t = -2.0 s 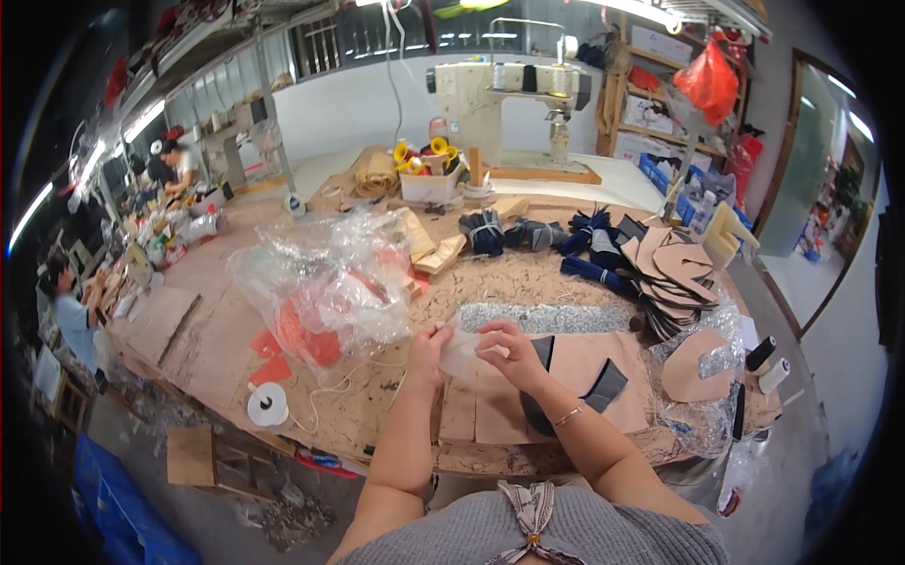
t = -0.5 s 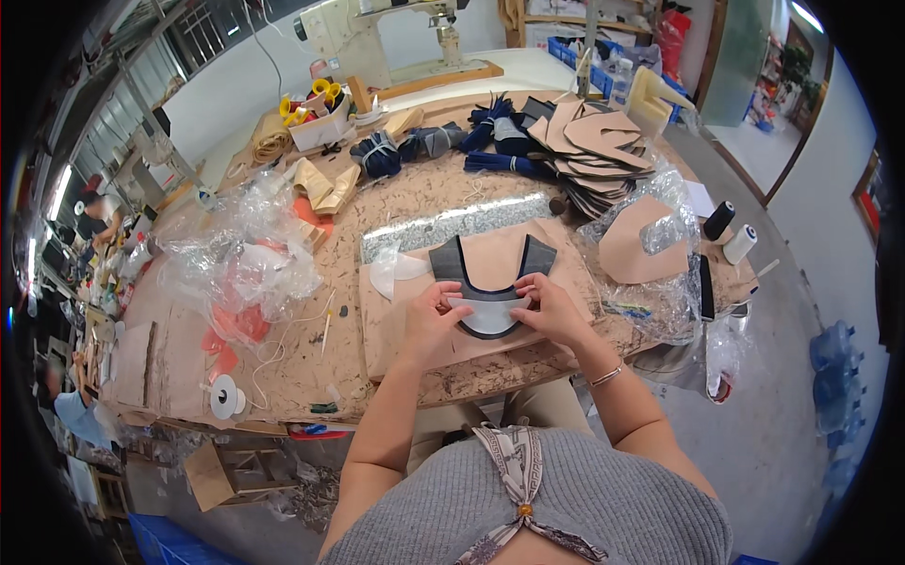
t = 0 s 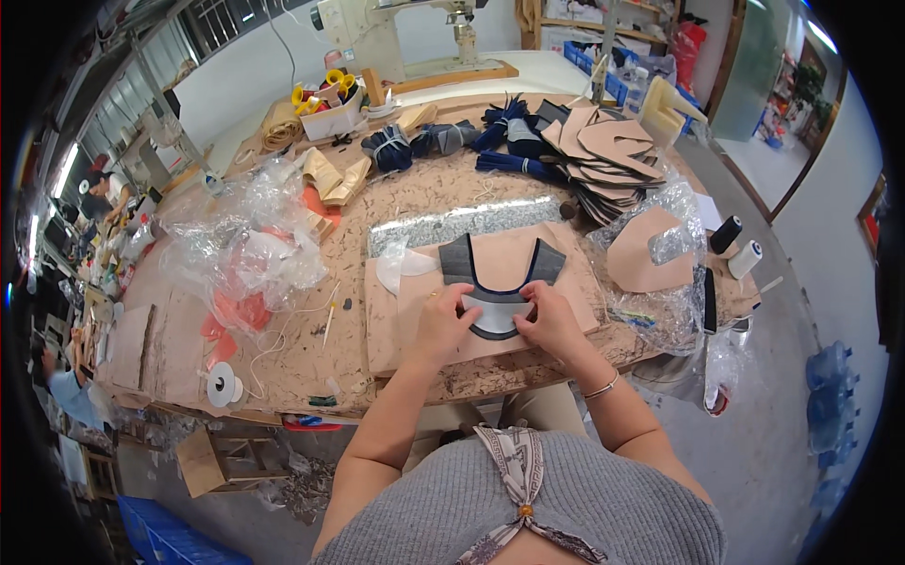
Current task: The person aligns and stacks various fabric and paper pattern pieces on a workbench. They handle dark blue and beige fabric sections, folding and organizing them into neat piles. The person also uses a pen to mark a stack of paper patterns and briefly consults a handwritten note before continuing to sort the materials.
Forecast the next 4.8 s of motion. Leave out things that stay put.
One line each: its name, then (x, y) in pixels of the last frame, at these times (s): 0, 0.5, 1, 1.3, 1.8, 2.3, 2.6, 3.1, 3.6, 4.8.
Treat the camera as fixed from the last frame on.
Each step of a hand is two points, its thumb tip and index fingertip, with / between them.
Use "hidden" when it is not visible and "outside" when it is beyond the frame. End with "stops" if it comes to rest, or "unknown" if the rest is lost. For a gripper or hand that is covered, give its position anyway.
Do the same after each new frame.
translucent white reinforcement piece: (496, 315) (493, 308) (512, 324) (507, 328) (499, 336) hidden hidden hidden hidden hidden
beige U-shaped lining piece: (639, 263) (639, 263) (629, 248) (483, 324) (500, 295) (495, 316) (494, 318) (493, 317) (488, 302) (490, 299)
left hand: (472, 311)/(463, 284) (523, 375)/(505, 312) (527, 378)/(509, 330) (504, 347)/(513, 331) (489, 298)/(483, 276) (479, 317)/(470, 300) (476, 318)/(467, 300) (480, 320)/(463, 301) (444, 266)/(440, 235) (439, 245)/(443, 242)
right hand: (517, 318)/(525, 293) (500, 345)/(503, 310) (628, 250)/(635, 232) (535, 337)/(516, 317) (526, 293)/(521, 284) (514, 317)/(528, 301) (511, 320)/(527, 304) (521, 316)/(535, 287) (486, 344)/(477, 331) (457, 325)/(454, 312)

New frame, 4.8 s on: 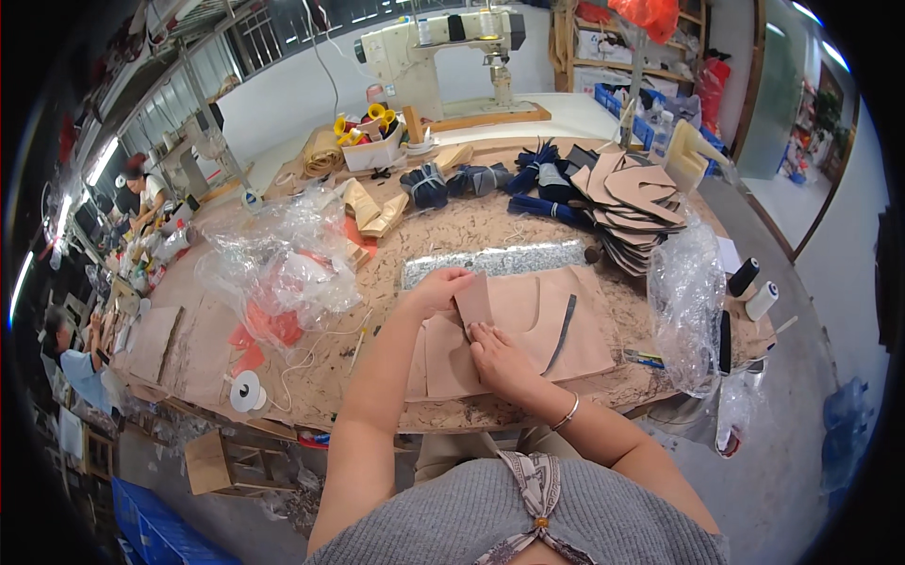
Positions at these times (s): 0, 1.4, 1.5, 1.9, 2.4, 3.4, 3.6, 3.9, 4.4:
dark blue U-shaped fabric piece with gray backing: (563, 328) (563, 328) (563, 328) (563, 328) (563, 328) (568, 323) (571, 320) (484, 314) (568, 331)
left hand: (471, 282)/(475, 279) (469, 294)/(473, 289) (469, 293)/(474, 288) (470, 293)/(473, 291) (477, 291)/(469, 290) (479, 306)/(479, 294) (480, 332)/(478, 292) (479, 342)/(481, 304) (482, 309)/(480, 298)
right hand: (481, 358)/(480, 347) (484, 357)/(481, 345) (484, 357)/(481, 345) (483, 350)/(478, 341) (482, 348)/(477, 340) (492, 316)/(494, 301) (489, 315)/(492, 311) (503, 337)/(508, 330) (490, 363)/(490, 353)

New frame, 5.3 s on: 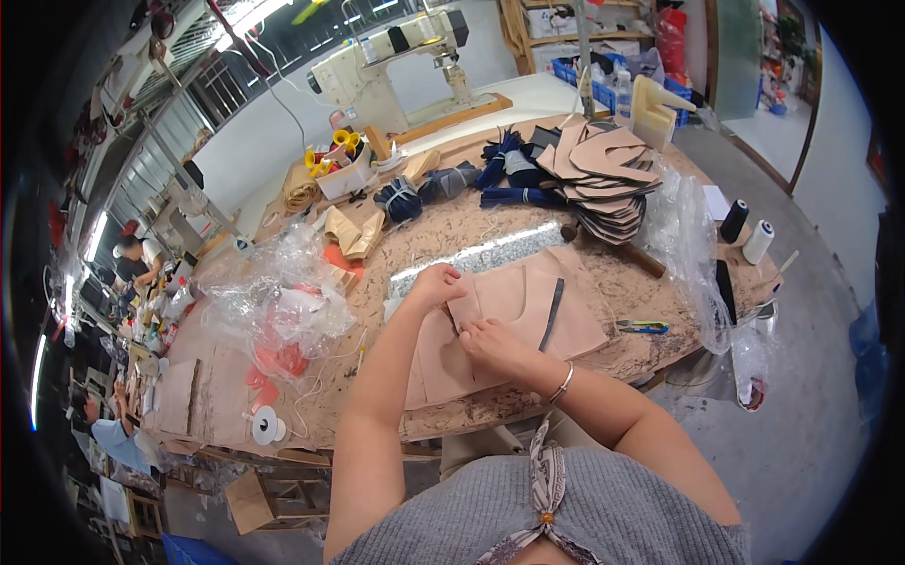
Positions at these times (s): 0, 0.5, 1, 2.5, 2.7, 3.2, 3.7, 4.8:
dark blue U-shaped fabric piece with gray backing: (552, 314) (552, 314) (552, 314) (552, 314) (552, 314) (552, 317) (549, 326) (529, 365)
beige U-shaped lining piece: (509, 325) (512, 326) (512, 325) (508, 332) (505, 330) (500, 327) (500, 338) (491, 328)
left hand: (464, 295)/(456, 279) (463, 289)/(456, 277) (466, 292)/(454, 274) (481, 284)/(458, 261) (439, 263)/(427, 254) (463, 313)/(444, 295) (458, 314)/(457, 306) (524, 367)/(513, 364)
right hand: (472, 349)/(471, 344) (473, 347)/(472, 341) (476, 352)/(472, 344) (477, 366)/(477, 352) (480, 366)/(478, 347) (477, 366)/(476, 350) (497, 406)/(493, 397) (542, 346)/(534, 334)

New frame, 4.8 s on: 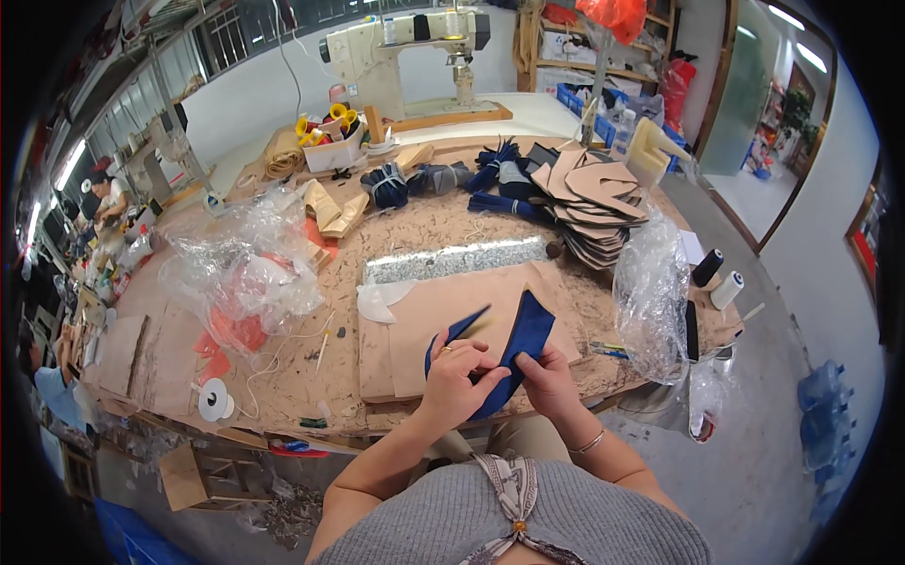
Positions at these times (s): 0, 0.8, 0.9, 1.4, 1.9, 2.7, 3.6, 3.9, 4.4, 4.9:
dark blue U-shaped fabric piece with gray backing: (509, 370) (493, 365) (493, 364) (487, 366) (498, 380) (462, 363) (467, 336) (473, 362) (470, 360) (450, 308)
beige U-shaped lining piece: (474, 329) (461, 327) (456, 326) (453, 325) (464, 328) (460, 348) (495, 346) (505, 364) (506, 370) (484, 355)
left hand: (503, 372)/(492, 367) (495, 364)/(487, 359) (495, 363)/(486, 359) (481, 352)/(473, 358) (496, 369)/(483, 370) (515, 394)/(514, 357) (464, 349)/(460, 317) (461, 317)/(466, 313) (458, 311)/(464, 316) (424, 291)/(433, 298)
right hand: (522, 353)/(515, 341) (504, 356)/(502, 343) (503, 357)/(500, 347) (500, 350)/(496, 353) (503, 338)/(500, 334) (515, 322)/(524, 305) (493, 321)/(491, 315) (488, 311)/(498, 283) (483, 323)/(481, 314) (499, 385)/(493, 379)

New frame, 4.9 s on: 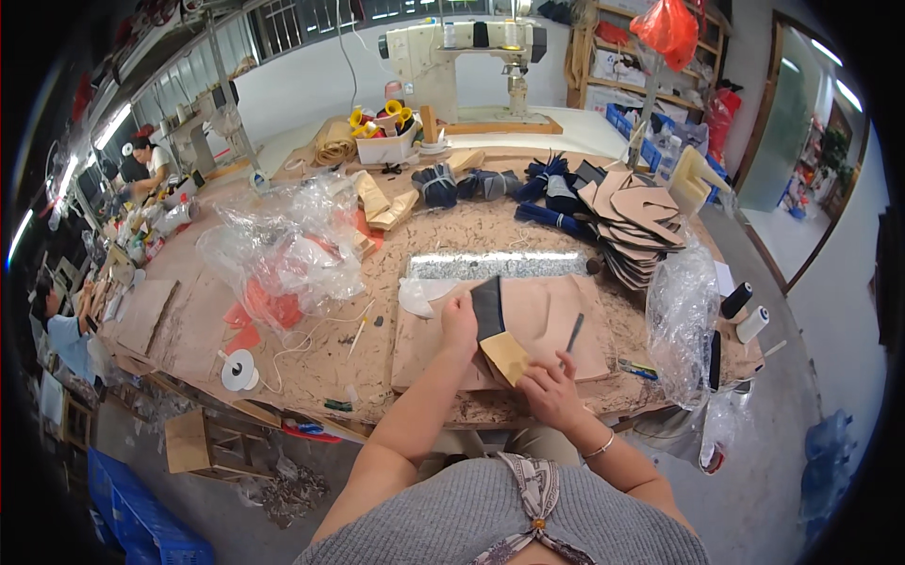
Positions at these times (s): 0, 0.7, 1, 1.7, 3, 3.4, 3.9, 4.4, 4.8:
dark blue U-shaped fabric piece with gray backing: (489, 311) (481, 311) (566, 338) (566, 338) (566, 338) (566, 338) (564, 342) (564, 331) (548, 316)
beige U-shaped lining piece: (518, 359) (519, 354) (519, 344) (518, 344) (532, 344) (532, 344) (520, 357) (536, 340) (511, 359)
left hand: (465, 291)/(472, 299) (490, 344)/(494, 332) (480, 326)/(484, 317) (481, 318)/(480, 296) (511, 331)/(514, 308) (521, 297)/(504, 268) (547, 309)/(538, 283) (542, 297)/(543, 291) (525, 323)/(523, 302)
right hand: (527, 390)/(523, 384) (534, 364)/(545, 352) (495, 384)/(494, 365) (497, 385)/(493, 365) (476, 361)/(480, 335) (477, 393)/(492, 353) (577, 326)/(579, 312) (571, 305)/(577, 291) (547, 351)/(546, 339)

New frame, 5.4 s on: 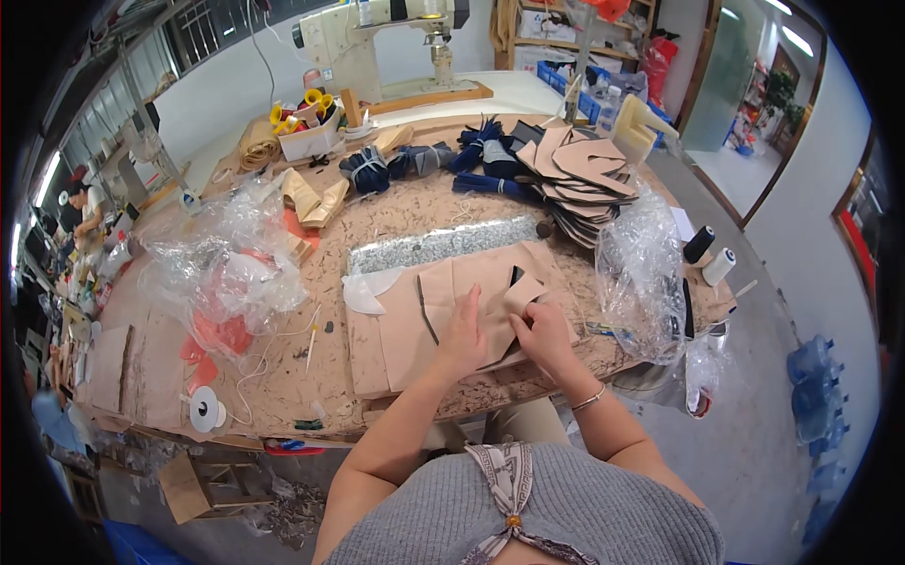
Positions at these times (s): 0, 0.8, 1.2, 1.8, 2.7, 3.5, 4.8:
dark blue U-shaped fabric piece with gray backing: (512, 339) (512, 339) (512, 339) (512, 339) (512, 339) (512, 339) (444, 213)
beige U-shaped lining piece: (488, 332) (471, 322) (481, 322) (477, 316) (479, 322) (480, 323) hidden
left hand: (479, 328)/(474, 284) (519, 386)/(507, 323) (544, 369)/(519, 324) (539, 360)/(517, 307) (550, 358)/(532, 307) (533, 399)/(518, 332) (429, 238)/(429, 223)
right hand: (513, 320)/(524, 325) (526, 295)/(531, 291) (534, 283)/(540, 282) (538, 282)/(543, 284) (537, 285)/(544, 283) (525, 296)/(524, 274) (582, 240)/(576, 243)

